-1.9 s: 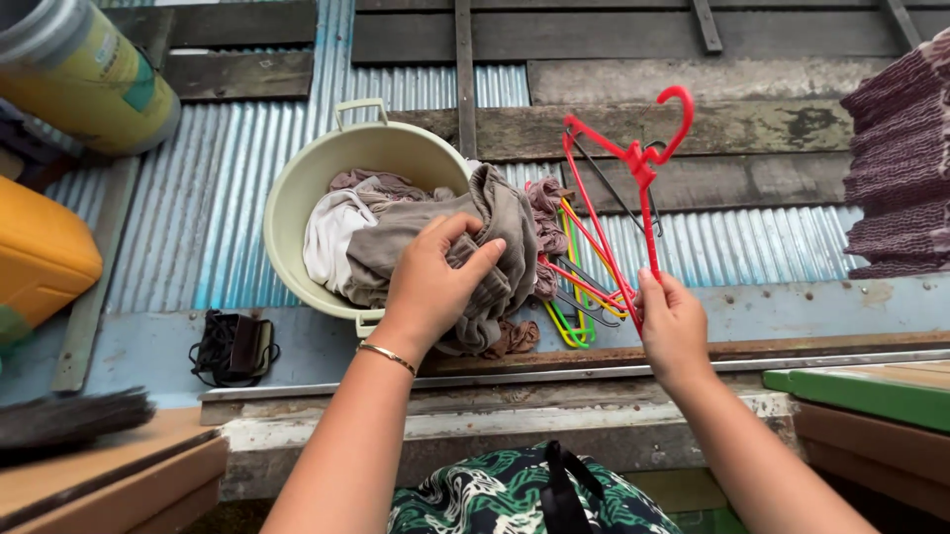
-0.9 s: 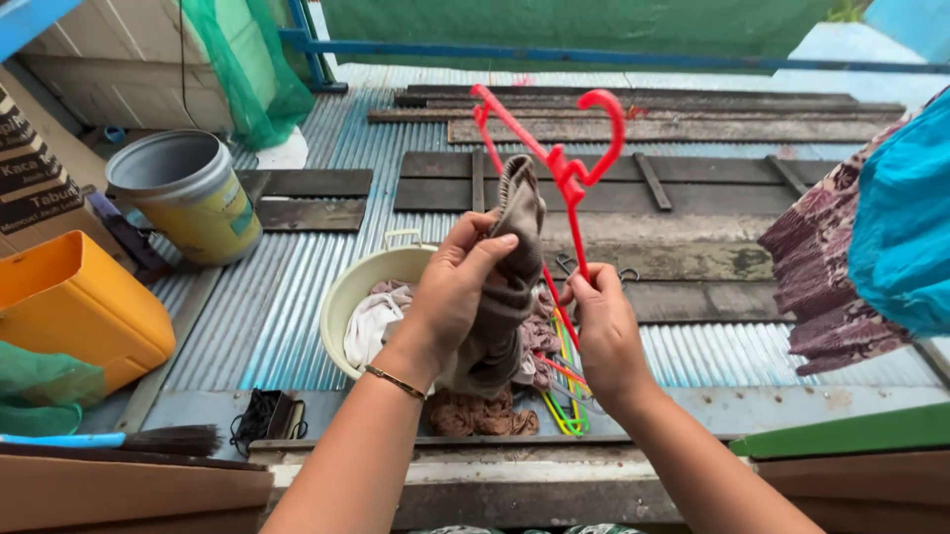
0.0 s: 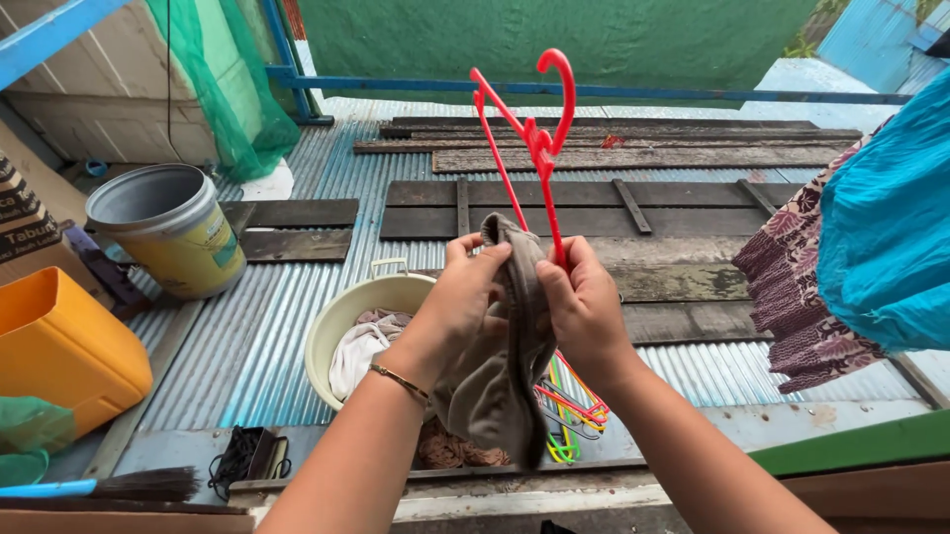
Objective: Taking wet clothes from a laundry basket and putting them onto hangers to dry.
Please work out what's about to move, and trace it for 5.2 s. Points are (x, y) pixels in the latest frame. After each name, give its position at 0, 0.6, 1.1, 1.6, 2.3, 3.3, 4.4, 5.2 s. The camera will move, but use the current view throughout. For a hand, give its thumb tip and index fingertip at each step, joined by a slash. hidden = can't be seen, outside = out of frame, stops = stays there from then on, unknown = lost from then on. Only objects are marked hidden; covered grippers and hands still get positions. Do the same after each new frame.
red plastic hanger: (534, 185) (549, 182) (569, 235) (556, 321) (553, 375) (591, 301) (690, 245) (549, 298)
grey-brown trousers: (497, 356) (502, 333) (387, 287) (429, 309) (450, 335) (478, 273) (555, 313) (555, 369)
left hand: (503, 245)/(493, 243) (480, 220)/(496, 218) (372, 141)/(358, 143) (403, 173)/(402, 187) (477, 213)/(470, 212) (460, 361)/(451, 348) (577, 394)/(548, 378) (484, 306)/(477, 299)
right hand: (541, 263)/(546, 272) (569, 253)/(567, 264) (625, 301)/(617, 347) (588, 347)/(570, 366) (555, 370)/(570, 436) (616, 285)/(612, 364) (702, 220)/(680, 253) (563, 307)/(589, 347)

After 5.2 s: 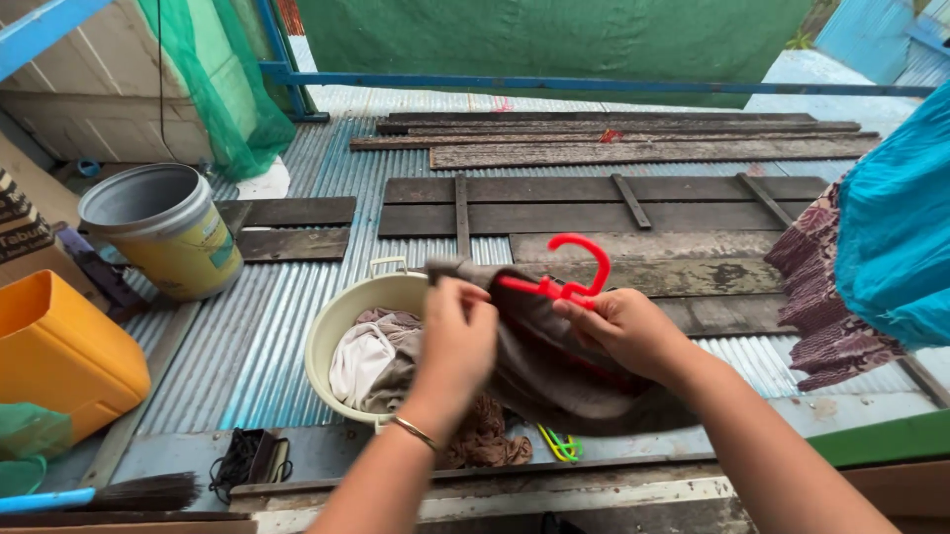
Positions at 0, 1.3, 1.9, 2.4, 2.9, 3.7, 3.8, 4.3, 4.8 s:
red plastic hanger: (549, 294) (625, 225) (741, 162) (639, 224) (541, 290) (542, 285) (541, 285) (560, 302) (561, 293)
grey-brown trousers: (557, 363) (531, 312) (565, 313) (548, 342) (525, 375) (526, 375) (525, 375) (537, 391) (546, 392)
left hand: (484, 303)/(477, 296) (450, 309)/(437, 286) (355, 388)/(353, 376) (379, 347)/(361, 316) (493, 319)/(479, 318) (485, 312)/(464, 316) (484, 312)/(464, 315) (503, 329)/(485, 329) (492, 327)/(481, 321)
right hand: (564, 302)/(590, 341) (667, 217)/(651, 242) (796, 157)/(767, 191) (673, 225)/(658, 249) (578, 286)/(573, 290) (648, 314)/(638, 287) (647, 313)/(638, 287) (640, 332)/(632, 302) (662, 327)/(652, 293)

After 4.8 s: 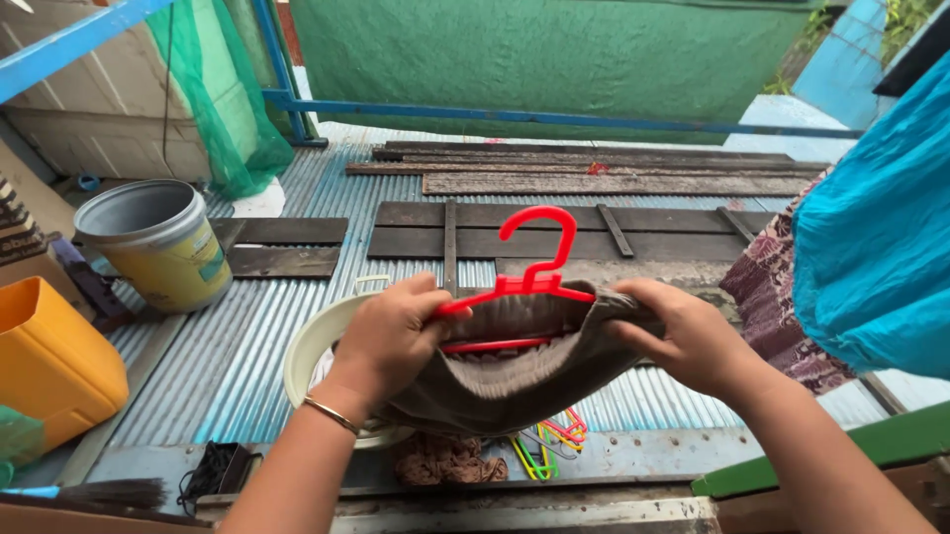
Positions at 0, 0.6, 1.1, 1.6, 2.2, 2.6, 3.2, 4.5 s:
red plastic hanger: (522, 297) (533, 284) (526, 283) (524, 275) (523, 279) (521, 292) (572, 123) outside
grey-brown trousers: (505, 389) (500, 388) (493, 384) (490, 384) (493, 381) (490, 393) (492, 308) (678, 34)
left hand: (456, 324)/(447, 320) (406, 312)/(411, 294) (410, 302)/(408, 280) (420, 291)/(414, 277) (428, 299)/(423, 276) (419, 312)/(411, 294) (430, 133)/(418, 114) (599, 56)/outside
right hand: (615, 333)/(608, 302) (631, 322)/(626, 318) (626, 322)/(622, 319) (617, 319)/(617, 316) (614, 324)/(614, 324) (615, 335)/(613, 337) (676, 209)/(670, 188) outside

